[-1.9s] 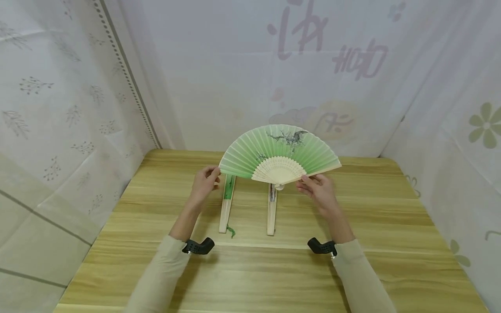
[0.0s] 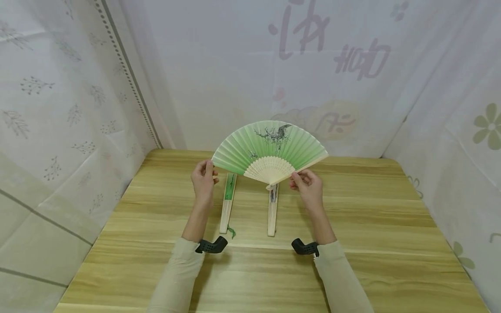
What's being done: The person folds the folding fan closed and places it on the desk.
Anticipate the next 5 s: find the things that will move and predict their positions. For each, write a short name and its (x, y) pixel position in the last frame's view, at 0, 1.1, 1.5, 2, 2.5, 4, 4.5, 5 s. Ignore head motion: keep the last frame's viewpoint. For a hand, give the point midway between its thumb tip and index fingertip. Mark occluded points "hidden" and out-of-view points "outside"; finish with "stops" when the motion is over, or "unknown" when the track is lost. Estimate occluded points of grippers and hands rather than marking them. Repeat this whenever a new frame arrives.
green bamboo folding fan: (270, 153) (270, 158) (270, 159) (271, 159) (271, 160) (269, 164) stops
left hand: (205, 161) (211, 155) (214, 153) (218, 151) (222, 150) (234, 146) (236, 146) (242, 148)
right hand: (287, 174) (285, 176) (284, 176) (284, 174) (282, 174) (276, 177) (274, 178) (271, 178)

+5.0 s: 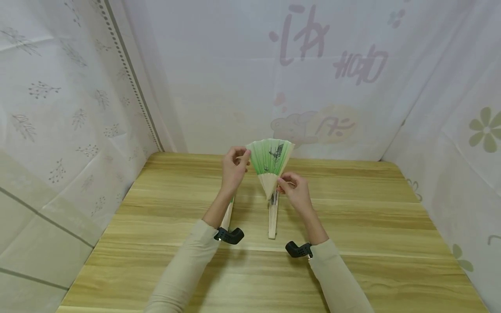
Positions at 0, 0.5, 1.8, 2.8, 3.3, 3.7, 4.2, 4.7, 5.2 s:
green bamboo folding fan: (269, 168) (268, 170) (268, 172) (267, 172) (266, 172) (266, 171) (266, 174) stops
left hand: (243, 152) (246, 152) (248, 151) (247, 152) (248, 151) (248, 151) (247, 153) (250, 155) (258, 169)

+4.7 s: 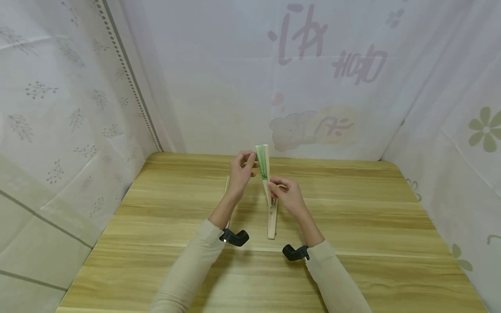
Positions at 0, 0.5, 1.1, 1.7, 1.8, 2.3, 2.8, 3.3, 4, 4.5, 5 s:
green bamboo folding fan: (265, 176) (267, 178) (268, 177) (272, 178) (273, 179) (276, 184) (281, 190) (284, 192) (293, 195) (300, 198) (305, 201)
left hand: (250, 155) (258, 169) (260, 176) (263, 181) (263, 181) (267, 185) (271, 193) (274, 195) (283, 199) (290, 201) (296, 204)
right hand: (262, 183) (263, 185) (264, 182) (269, 183) (270, 183) (275, 187) (279, 192) (282, 195) (291, 197) (298, 201) (304, 203)

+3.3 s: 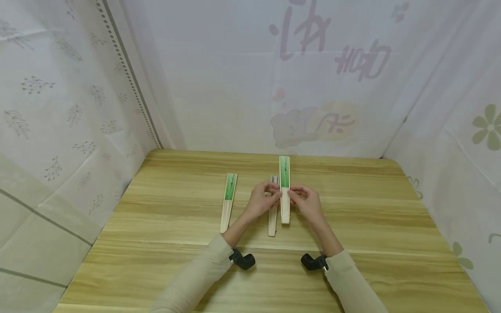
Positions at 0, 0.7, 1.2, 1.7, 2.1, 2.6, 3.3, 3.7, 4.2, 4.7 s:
green bamboo folding fan: (285, 189) (294, 193) (301, 195) (307, 199) (311, 201) (315, 203) (320, 208) (319, 210) stops
left hand: (275, 192) (284, 196) (291, 198) (297, 201) (301, 203) (306, 207) (310, 211) (311, 213) (309, 215) (298, 215)
right hand: (283, 192) (292, 194) (299, 198) (305, 200) (310, 202) (314, 205) (318, 209) (318, 211) (317, 213) (322, 210)

